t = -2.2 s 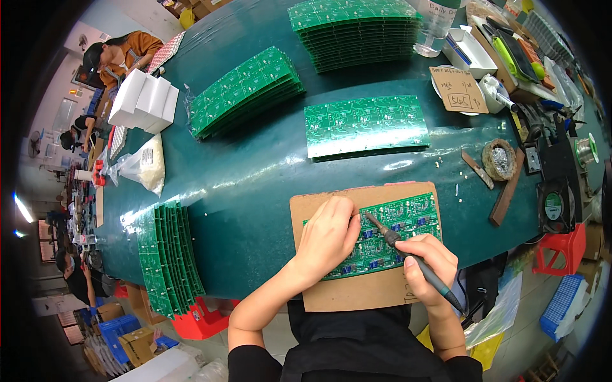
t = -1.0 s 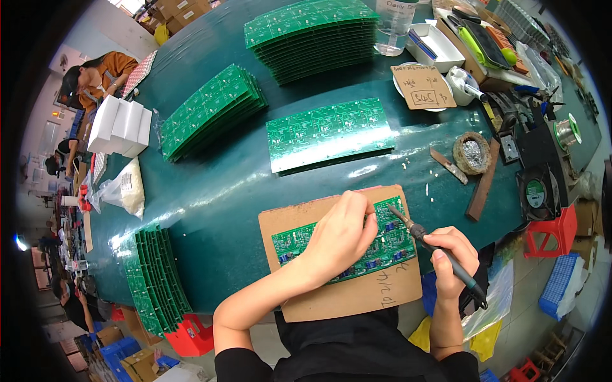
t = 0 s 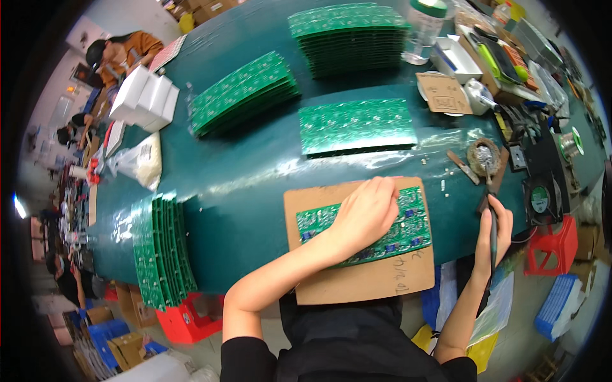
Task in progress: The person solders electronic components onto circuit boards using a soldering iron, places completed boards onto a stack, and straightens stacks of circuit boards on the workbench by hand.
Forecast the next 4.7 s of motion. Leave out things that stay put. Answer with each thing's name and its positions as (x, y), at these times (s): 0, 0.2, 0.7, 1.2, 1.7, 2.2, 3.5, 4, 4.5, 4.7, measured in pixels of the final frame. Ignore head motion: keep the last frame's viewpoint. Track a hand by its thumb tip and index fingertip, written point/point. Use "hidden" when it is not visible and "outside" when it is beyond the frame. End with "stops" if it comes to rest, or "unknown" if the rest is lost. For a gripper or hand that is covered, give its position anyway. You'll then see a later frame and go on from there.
soldering iron: (492, 222) (451, 254) (357, 287) (368, 287) (379, 282) (408, 281) (428, 272) (454, 269) (467, 256) (495, 210)
left hand: (390, 197)/(388, 192) (340, 212)/(341, 203) (302, 248)/(300, 247) (305, 246)/(302, 243) (330, 241)/(328, 238) (342, 242)/(341, 235) (378, 234)/(377, 228) (404, 229)/(403, 221) stops
right hand: (489, 212)/(491, 199) (448, 263)/(451, 249) (351, 288)/(351, 278) (363, 289)/(361, 278) (375, 285)/(375, 274) (401, 283)/(403, 272) (423, 277)/(423, 265) (449, 272)/(449, 262) (464, 256)/(462, 247) (490, 201)/(492, 190)

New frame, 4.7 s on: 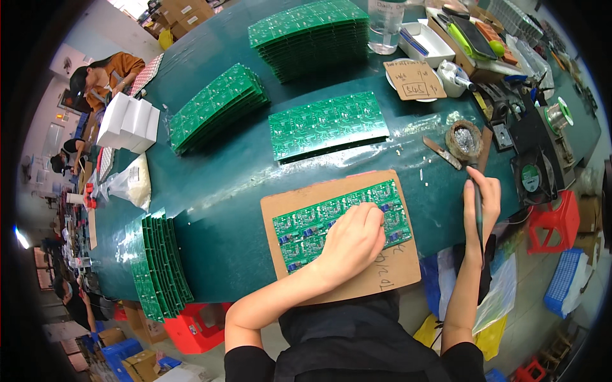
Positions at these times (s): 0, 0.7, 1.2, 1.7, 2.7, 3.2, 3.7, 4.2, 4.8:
soldering iron: (476, 196) (429, 224) (403, 185) (423, 252) (421, 251) (422, 257) (417, 253) (412, 247) (431, 235)
green circuit board panel: (343, 227) (333, 284) (348, 255) (353, 246) (352, 247) (351, 250) (351, 250) (351, 247) (347, 264)
left hand: (377, 229)/(377, 222) (284, 298)/(291, 299) (318, 291)/(325, 282) (322, 284)/(336, 272) (323, 289)/(337, 274) (326, 292)/(340, 278) (329, 291)/(341, 278) (330, 288)/(342, 277) (320, 273)/(325, 266)
right hand: (470, 188)/(470, 175) (404, 214)/(412, 208) (377, 207)/(383, 200) (394, 265)/(406, 266) (393, 268)/(402, 270) (394, 271)/(399, 274) (400, 275)/(397, 270) (404, 277)/(397, 268) (403, 257)/(406, 260)

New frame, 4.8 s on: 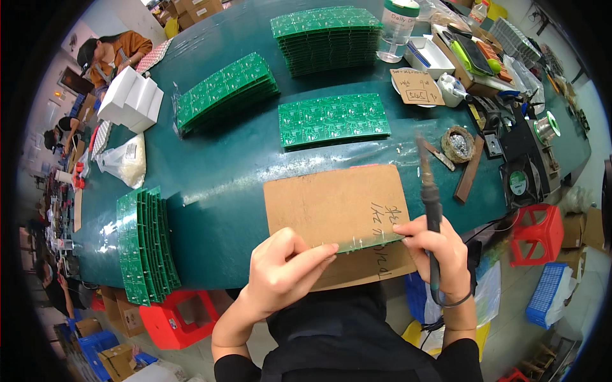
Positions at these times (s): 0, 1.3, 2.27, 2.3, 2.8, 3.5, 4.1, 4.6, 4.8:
soldering iron: (433, 218) (406, 240) (456, 212) (448, 215) (445, 218) (444, 215) (433, 228) (470, 200) (465, 168)
green circuit board panel: (352, 246) (343, 231) (345, 229) (343, 230) (353, 243) (105, 242) (127, 241) (130, 249) (130, 249)
cardboard pad with red foam backing: (338, 226) (338, 226) (338, 226) (338, 226) (338, 226) (338, 226) (339, 227) (378, 207) (367, 158)
left hand: (325, 254)/(332, 244) (343, 212)/(343, 204) (346, 212)/(349, 207) (346, 212)/(348, 206) (297, 253)/(297, 246) (127, 279)/(126, 282) (147, 272)/(142, 273) (247, 148)/(252, 151) (264, 125)/(275, 132)
right hand: (405, 241)/(411, 239) (402, 239)/(399, 226) (435, 216)/(435, 211) (428, 218)/(431, 213) (406, 236)/(426, 221) (416, 211)/(425, 205) (411, 249)/(415, 236) (443, 205)/(455, 201) (432, 176)/(452, 179)

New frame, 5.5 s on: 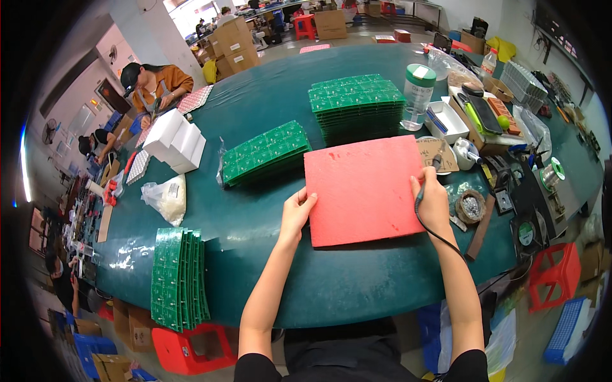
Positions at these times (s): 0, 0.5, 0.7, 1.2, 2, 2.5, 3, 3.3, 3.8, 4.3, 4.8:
soldering iron: (427, 178) (427, 176) (429, 176) (438, 179) (434, 252) (446, 257) (365, 300) (361, 300) (358, 301) (362, 301) (378, 299)
cardboard pad with red foam backing: (365, 191) (365, 192) (366, 192) (368, 192) (371, 276) stops
left hand: (315, 192)/(319, 186) (318, 190)/(316, 180) (318, 190)/(315, 180) (317, 193)/(317, 187) (308, 287)/(321, 287) (293, 279)/(301, 271) (296, 267)/(309, 255) (300, 270)/(303, 266) (313, 274)/(310, 267) (315, 278)/(312, 274) (333, 273)/(331, 269)
right hand: (414, 179)/(424, 176) (411, 179)/(420, 174) (411, 180)/(421, 174) (418, 181)/(431, 176) (430, 273)/(433, 269) (428, 278)/(427, 267) (364, 303)/(360, 289) (360, 303)/(357, 291) (356, 304)/(353, 291) (362, 305)/(359, 292) (377, 301)/(375, 289)

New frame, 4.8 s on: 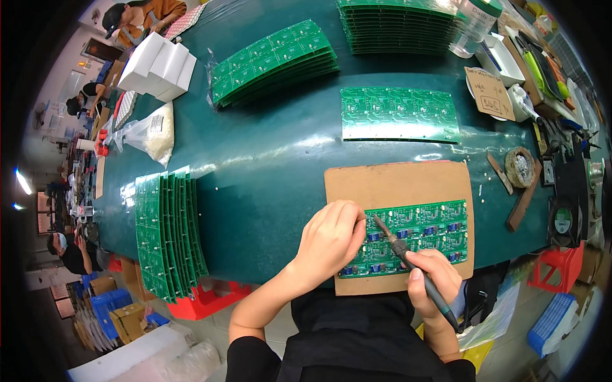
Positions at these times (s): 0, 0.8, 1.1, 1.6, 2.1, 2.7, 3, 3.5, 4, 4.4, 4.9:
soldering iron: (414, 267) (446, 265) (439, 263) (465, 259) (463, 260) (486, 260) (484, 259) (480, 256) (519, 230) (411, 300) (389, 298)
left hand: (359, 222)/(357, 218) (364, 225)/(366, 216) (387, 218)/(387, 211) (387, 219)/(390, 214) (413, 217)/(415, 208) (416, 219)/(416, 210) (436, 216)/(437, 205) (435, 212)/(436, 204) (437, 214)/(435, 209) (341, 243)/(341, 235) (335, 249)/(337, 246)
right hand: (412, 269)/(412, 255) (445, 267)/(445, 253) (439, 264)/(438, 251) (464, 262)/(464, 250) (461, 262)/(461, 247) (486, 262)/(485, 249) (484, 259)/(483, 247) (480, 259)/(480, 244) (515, 226)/(520, 212) (408, 302)/(412, 291) (384, 297)/(386, 287)

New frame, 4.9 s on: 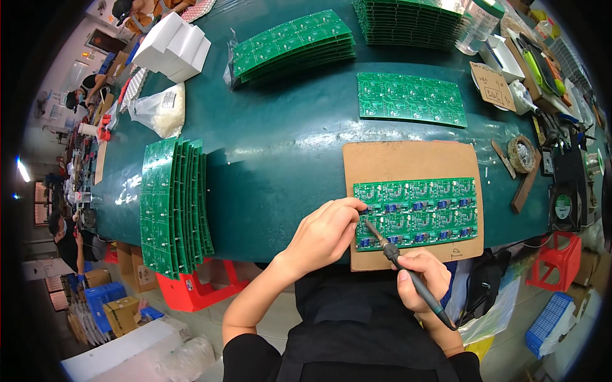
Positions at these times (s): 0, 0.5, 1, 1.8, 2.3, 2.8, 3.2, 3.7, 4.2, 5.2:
soldering iron: (406, 270) (434, 269) (428, 270) (451, 267) (475, 265) (480, 264) (493, 264) (509, 250) (505, 233) (498, 212)
green circuit board panel: (417, 214) (417, 214) (417, 214) (417, 214) (417, 214) (417, 214) (417, 214) (417, 214) (419, 213) (154, 202)
left hand: (351, 224)/(353, 219) (360, 224)/(362, 218) (379, 223)/(380, 219) (406, 221)/(407, 216) (427, 219)/(430, 213) (429, 222)/(431, 215) (448, 218)/(451, 211) (452, 217)/(455, 213) (401, 186)/(393, 174) (168, 235)/(164, 240)
right hand: (401, 270)/(404, 259) (428, 272)/(432, 260) (424, 271)/(428, 260) (445, 268)/(450, 257) (470, 267)/(475, 257) (477, 265)/(479, 256) (490, 264)/(493, 255) (510, 247)/(510, 238) (502, 220)/(499, 215) (484, 213)/(485, 207)

